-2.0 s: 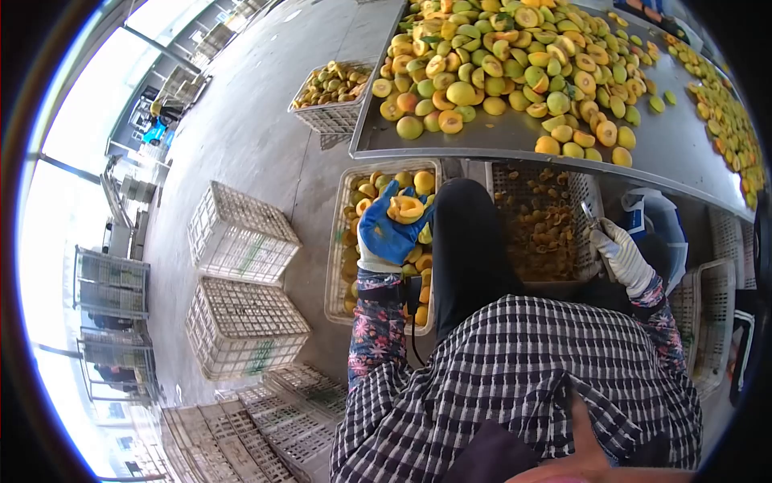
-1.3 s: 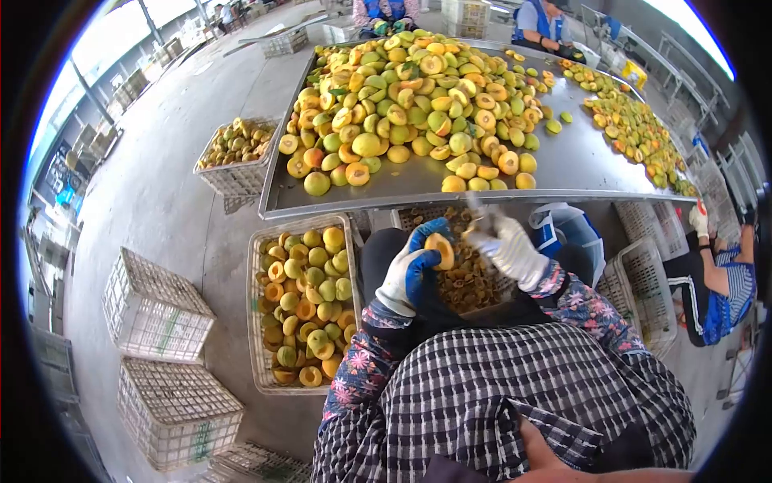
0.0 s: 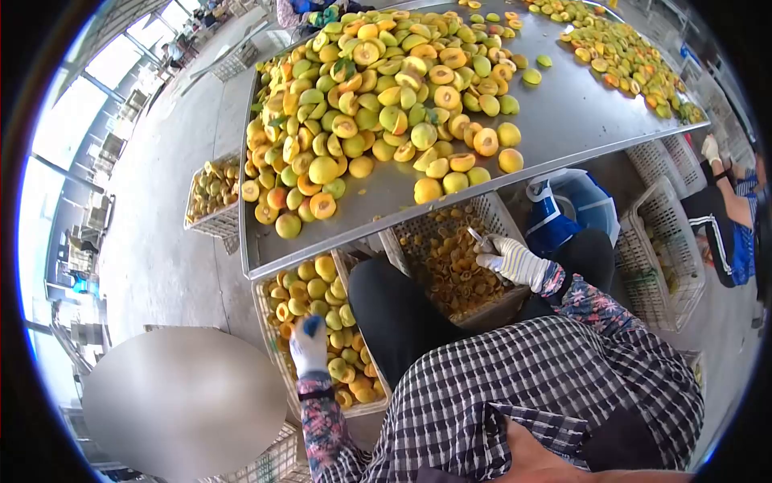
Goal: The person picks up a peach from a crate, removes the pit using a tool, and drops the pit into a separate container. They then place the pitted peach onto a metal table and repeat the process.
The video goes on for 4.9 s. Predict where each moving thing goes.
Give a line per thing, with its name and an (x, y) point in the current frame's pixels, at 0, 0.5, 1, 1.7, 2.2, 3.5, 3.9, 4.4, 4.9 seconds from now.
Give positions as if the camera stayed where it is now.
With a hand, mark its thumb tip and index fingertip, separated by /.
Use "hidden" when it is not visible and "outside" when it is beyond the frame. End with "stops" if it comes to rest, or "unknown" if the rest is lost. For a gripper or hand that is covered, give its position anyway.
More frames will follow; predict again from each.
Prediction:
metal pitting tool: (479, 239) (491, 236) (576, 326) (616, 379) (457, 208) (444, 233) (445, 231) (444, 248) (447, 245)
orange-fleshed peach half: (427, 191) (427, 183) (385, 180) (415, 204) (438, 206) (434, 221) (435, 219) (435, 233) (438, 232)
left hand: (321, 323)/(313, 318) (439, 185)/(410, 170) (353, 177)/(378, 157) (386, 196)/(410, 178) (425, 195)/(431, 175) (397, 198)/(432, 199) (395, 202)/(427, 194) (401, 193)/(439, 212) (411, 187)/(448, 211)
right hand: (479, 261)/(479, 254) (489, 252)/(489, 248) (613, 272)/(582, 270) (653, 355)/(611, 370) (467, 233)/(473, 212) (447, 248)/(447, 239) (452, 243)/(456, 232) (450, 262)/(455, 249) (450, 248)/(451, 272)

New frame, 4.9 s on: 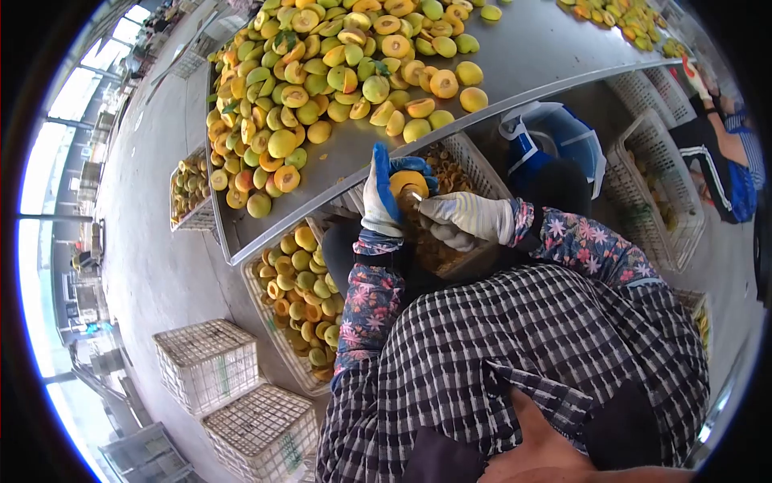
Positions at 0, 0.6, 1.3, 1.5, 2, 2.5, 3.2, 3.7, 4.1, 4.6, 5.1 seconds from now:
metal pitting tool: (417, 200) (430, 205) (453, 227) (446, 217) (438, 186) (451, 168) (427, 191) (429, 202) (427, 209) (437, 201) (460, 209)
orange-fleshed peach half: (408, 187) (305, 249) hidden hidden hidden hidden hidden hidden hidden hidden hidden
yellow peach half with reddish center: (286, 179) (286, 179) (293, 169) (295, 166) (343, 165) (400, 181) (414, 187) (419, 192) (414, 194) (424, 190) (307, 254)
left hand: (373, 147)/(416, 164) (286, 230)/(296, 224) (296, 174)/(275, 172) (310, 171)/(286, 164) (311, 155)/(331, 142) (370, 166)/(390, 157) (382, 167)/(407, 165) (396, 160)/(423, 169) (381, 161)/(417, 174) (393, 154)/(428, 171) (285, 237)/(304, 233)
right hand: (421, 202)/(427, 226) (444, 218)/(449, 221) (462, 234)/(457, 216) (456, 229)/(450, 210) (454, 201)/(430, 173) (464, 189)/(451, 160) (449, 206)/(448, 192) (445, 223)/(444, 200) (433, 205)/(431, 210) (442, 209)/(439, 226) (470, 226)/(476, 210)

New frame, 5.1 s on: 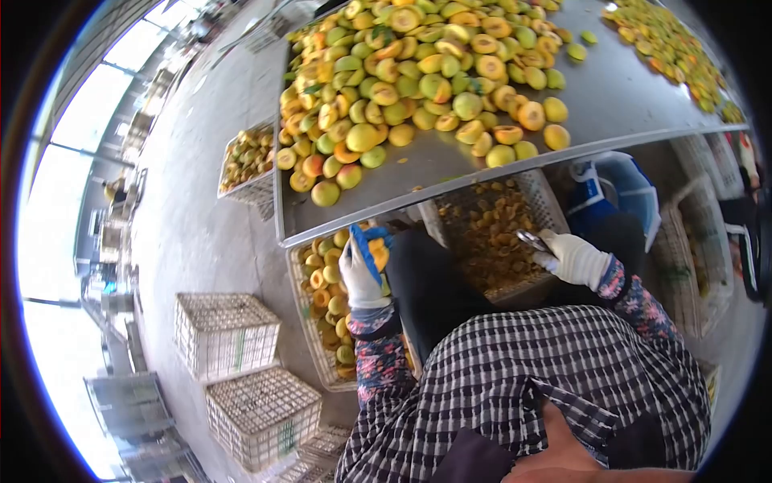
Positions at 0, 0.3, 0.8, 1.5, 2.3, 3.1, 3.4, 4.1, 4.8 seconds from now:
metal pitting tool: (531, 240) (524, 243) (528, 245) (498, 202) (511, 216) (512, 222) (514, 218) (515, 228) (524, 228)
large yellow-green peach half: (324, 193) (324, 193) (328, 189) (483, 197) (498, 210) (503, 213) (504, 208) (506, 224) (518, 216)
left hand: (360, 231)/(377, 231) (317, 235)/(305, 231) (322, 186)/(316, 174) (452, 174)/(470, 169) (476, 178)/(493, 179) (474, 185)/(495, 185) (484, 182)/(501, 179) (508, 207)/(511, 194) (504, 184)/(516, 192)
right hand: (537, 258)/(544, 244) (530, 259)/(539, 246) (533, 264)/(541, 250) (505, 228)/(514, 214) (526, 230)/(533, 219) (522, 246)/(527, 226) (525, 238)/(528, 226) (525, 256)/(523, 232) (526, 239)/(523, 238)

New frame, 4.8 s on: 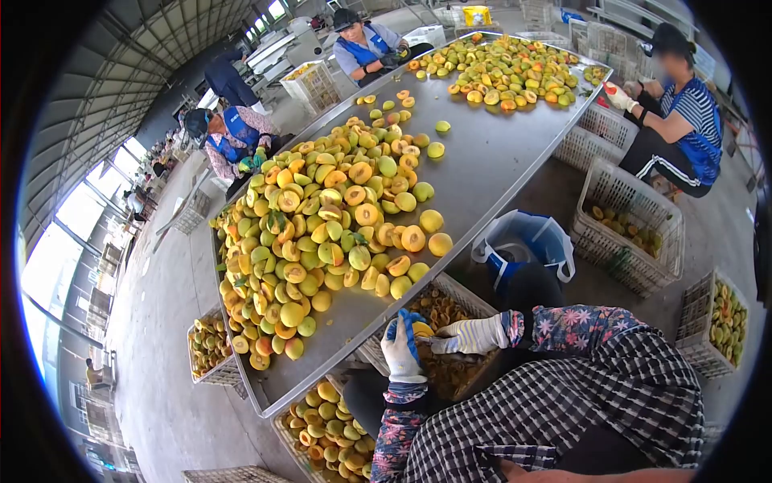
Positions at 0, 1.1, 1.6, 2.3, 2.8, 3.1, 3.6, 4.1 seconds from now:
metal pitting tool: (429, 339) (425, 345) (428, 347) (436, 349) (433, 350) (433, 348) (439, 350) (441, 354)
large yellow-green peach half: (422, 332) (416, 337) (421, 338) (430, 338) (429, 339) (431, 340) (435, 341) (439, 345)
left hand: (398, 316)/(412, 316) (388, 323)/(409, 321) (390, 322)/(412, 320) (398, 320)/(419, 321) (401, 322)/(420, 321) (402, 327)/(419, 324) (409, 328)/(427, 327) (413, 327)/(433, 329)
right hand: (432, 348)/(434, 346) (430, 357)/(426, 354) (429, 360)/(426, 355) (438, 360)/(438, 355) (438, 361)/(435, 351) (438, 353)/(445, 369) (437, 355)/(448, 372) (438, 360)/(452, 373)

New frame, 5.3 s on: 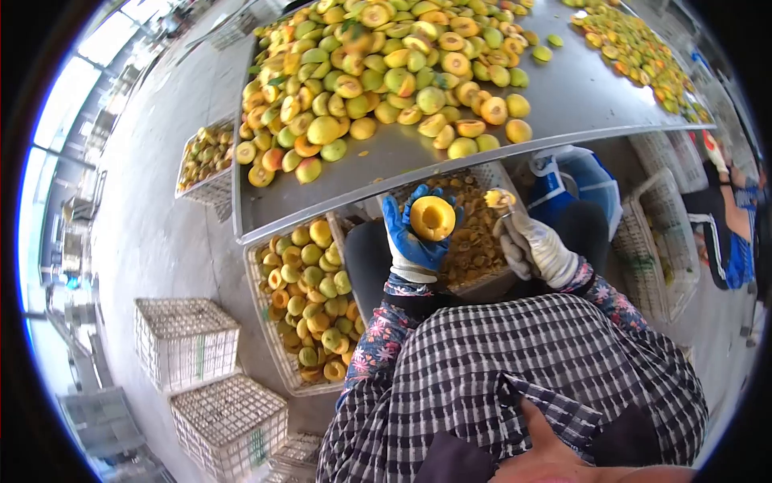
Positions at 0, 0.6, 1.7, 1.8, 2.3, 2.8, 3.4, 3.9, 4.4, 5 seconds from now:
metal pitting tool: (504, 213) (478, 247) (493, 217) (490, 220) (542, 174) (563, 168) (546, 168) (540, 168) (521, 166) (515, 158)
large yellow-green peach half: (432, 217) (331, 343) hidden hidden hidden hidden hidden hidden hidden hidden
peach pit with yellow flesh: (499, 198) (469, 239) (490, 207) (491, 208) hidden hidden hidden hidden hidden hidden
left hand: (385, 200)/(423, 189) (344, 354)/(338, 338) (475, 223)/(484, 196) (473, 221)/(482, 193) (512, 117)/(507, 93) (486, 44)/(468, 17) (442, 64)/(430, 50) (404, 39)/(400, 40) (344, 11)/(342, 8) (378, 21)/(364, 22)
right hand: (518, 210)/(501, 236) (482, 252)/(484, 256) (495, 235)/(490, 234) (494, 243)/(485, 237) (549, 193)/(534, 187) (574, 179)/(554, 187) (556, 179)/(539, 186) (546, 176)/(529, 179) (528, 172)/(514, 179) (520, 169)/(509, 174)

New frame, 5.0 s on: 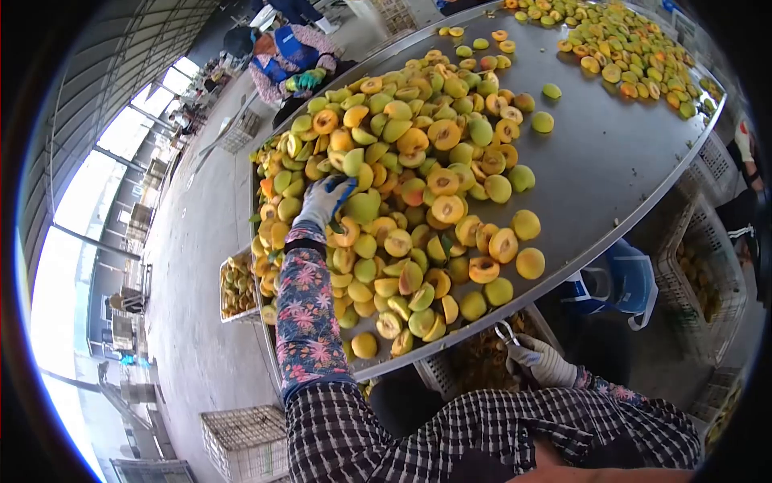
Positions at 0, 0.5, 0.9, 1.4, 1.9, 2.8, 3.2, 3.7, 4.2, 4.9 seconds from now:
metal pitting tool: (507, 334) (497, 352) (503, 347) (501, 357) (480, 375) (451, 382) (445, 394) (455, 388) (452, 391) (456, 399)
small yellow-green peach half: hidden hidden hidden (376, 226) (428, 359) (436, 381) (429, 391) (439, 393) (437, 391) (447, 389)
left hand: (350, 183)/(339, 177) (390, 260)/(381, 247) (356, 197)/(337, 171) (389, 233)/(379, 220) (391, 349)/(435, 329) (405, 367)/(446, 363) (393, 384)/(431, 364) (404, 377)/(442, 375) (401, 379)/(437, 371) (417, 370)/(451, 371)
right hand: (510, 350)/(502, 351) (502, 366)/(496, 368) (507, 358)/(499, 362) (502, 370)/(496, 369) (488, 397)/(489, 371) (460, 403)/(464, 386) (458, 410)/(446, 388) (467, 399)/(464, 386) (457, 406)/(454, 388) (459, 415)/(461, 403)

